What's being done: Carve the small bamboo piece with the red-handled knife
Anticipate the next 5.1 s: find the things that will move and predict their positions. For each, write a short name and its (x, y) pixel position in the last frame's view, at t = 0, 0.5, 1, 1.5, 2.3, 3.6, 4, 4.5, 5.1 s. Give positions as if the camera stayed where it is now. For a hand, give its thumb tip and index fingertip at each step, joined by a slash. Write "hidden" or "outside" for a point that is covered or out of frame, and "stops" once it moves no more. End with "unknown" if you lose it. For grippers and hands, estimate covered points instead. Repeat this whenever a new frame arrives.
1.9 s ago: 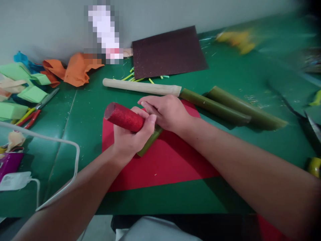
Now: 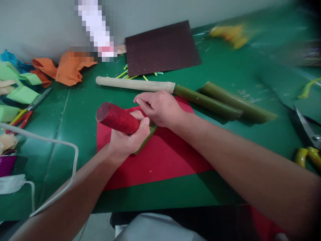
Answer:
red-handled carving knife: (124, 123) (117, 123) (100, 118) (94, 126) (96, 124) hidden (199, 85) (182, 101) (192, 94)
small green bamboo piece: (150, 132) (149, 131) (152, 129) (156, 140) (170, 143) (142, 127) (147, 131) (150, 138) (154, 137)
left hand: (148, 119)/(145, 134) (142, 117)/(141, 134) (124, 107)/(133, 123) (121, 114)/(132, 129) (118, 110)/(128, 122) (149, 127)/(135, 109) (134, 136)/(135, 131) (142, 142)/(142, 134) (145, 140)/(146, 134)
right hand: (138, 100)/(137, 108) (138, 100)/(136, 106) (143, 98)/(134, 98) (137, 109)/(130, 107) (172, 156)/(175, 121) unknown

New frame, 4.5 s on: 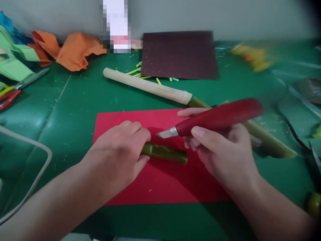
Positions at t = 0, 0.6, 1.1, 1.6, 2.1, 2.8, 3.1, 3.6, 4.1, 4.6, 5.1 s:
red-handled carving knife: (211, 120) (234, 118) (212, 115) (207, 109) (203, 113) (213, 129) (216, 132) (220, 135) (209, 122) (203, 122) (207, 120)
small green bamboo piece: (155, 151) (160, 150) (161, 149) (160, 148) (160, 148) (160, 147) (159, 148) (161, 149) (161, 148) (162, 149) (164, 150)
left hand: (145, 152)/(147, 144) (148, 151)/(151, 145) (149, 150)/(151, 144) (149, 149)/(152, 142) (148, 150)/(150, 143) (148, 149)/(150, 142) (147, 150)/(150, 143) (151, 152)/(154, 146) (157, 152)/(156, 143) (158, 152)/(158, 142) (162, 152)/(155, 144)
right hand: (188, 126)/(185, 118) (186, 132)/(193, 126) (174, 137)/(178, 140) (167, 132)/(171, 137) (167, 129)/(174, 138) (170, 138)/(174, 140) (169, 141)/(172, 142) (170, 144)/(170, 145) (158, 141)/(162, 147) (159, 139)/(165, 148) (158, 137)/(164, 145)

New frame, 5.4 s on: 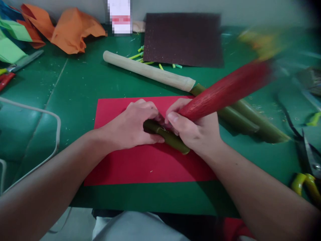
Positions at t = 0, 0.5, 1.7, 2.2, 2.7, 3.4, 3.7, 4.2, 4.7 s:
red-handled carving knife: (215, 98) (212, 98) (223, 102) (218, 99) (217, 100) (215, 98) (220, 101) (217, 99) (215, 96)
right hand: (165, 113)/(170, 125) (161, 115)/(169, 125) (169, 118)/(175, 129) (168, 116)/(172, 126) (167, 117)/(173, 128) (169, 117)/(175, 129) (168, 118)/(171, 128) (169, 116)/(172, 128) (168, 117)/(176, 130)

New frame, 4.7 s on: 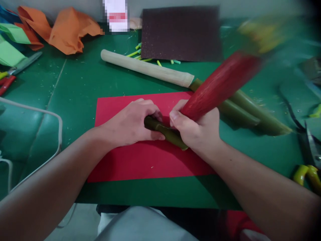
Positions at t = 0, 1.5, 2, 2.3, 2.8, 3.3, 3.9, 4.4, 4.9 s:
red-handled carving knife: (213, 90) (246, 98) (245, 106) (237, 101) (238, 99) (234, 97) (236, 96) (235, 98) (228, 94)
small green bamboo piece: (166, 131) (168, 116) (169, 116) (168, 117) (168, 117) (167, 117) (166, 115) stops
left hand: (164, 135)/(160, 124) (161, 124)/(157, 118) (162, 124)/(157, 117) (161, 125)/(159, 116) (161, 124)/(159, 117) (161, 124)/(158, 118) (161, 123)/(157, 118) stops
right hand: (168, 113)/(175, 126) (182, 98)/(187, 105) (181, 103)/(188, 113) (181, 100)/(187, 109) (180, 100)/(183, 110) (178, 99)/(182, 108) stops

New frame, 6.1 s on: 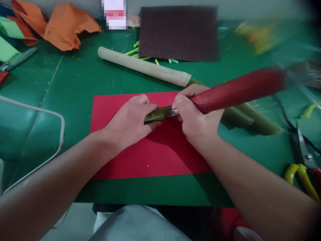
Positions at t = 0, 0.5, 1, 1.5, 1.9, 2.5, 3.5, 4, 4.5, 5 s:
red-handled carving knife: (226, 95) (225, 94) (233, 96) (237, 96) (241, 108) (228, 101) (222, 102) (223, 100) (219, 99) (218, 100)
left hand: (158, 120)/(156, 117) (158, 122)/(156, 116) (156, 124)/(157, 121) (157, 124)/(162, 114) (160, 123)/(162, 114) (158, 124)/(159, 115) (157, 125)/(154, 119) stops
right hand: (175, 99)/(176, 109) (177, 96)/(178, 107) (176, 98)/(178, 110) (175, 99)/(180, 111) (174, 104)/(179, 114) (170, 100)/(176, 112) (168, 104)/(175, 115) (170, 102)/(173, 111) stops

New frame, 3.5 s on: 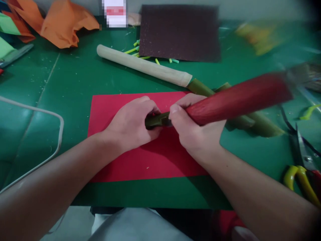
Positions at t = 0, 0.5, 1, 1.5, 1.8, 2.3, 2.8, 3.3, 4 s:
red-handled carving knife: (226, 104) (226, 102) (223, 101) (222, 101) (223, 100) (249, 99) (263, 97) (259, 99) (237, 103)
small green bamboo piece: (164, 119) (163, 118) (163, 118) (163, 118) (163, 118) (164, 120) (166, 117) (167, 119) (163, 112)
left hand: (157, 126)/(154, 120) (156, 125)/(154, 120) (157, 125)/(155, 120) (156, 125)/(154, 120) (156, 125)/(154, 120) (157, 125)/(162, 115) (159, 125)/(160, 114) (159, 127)/(160, 113) (158, 122)/(162, 100)
right hand: (169, 105)/(177, 116) (171, 103)/(175, 112) (170, 104)/(174, 115) (171, 104)/(174, 114) (170, 103)/(174, 115) (187, 93)/(187, 107) (204, 81)/(200, 97) (199, 86)/(198, 94) (192, 89)/(190, 85)

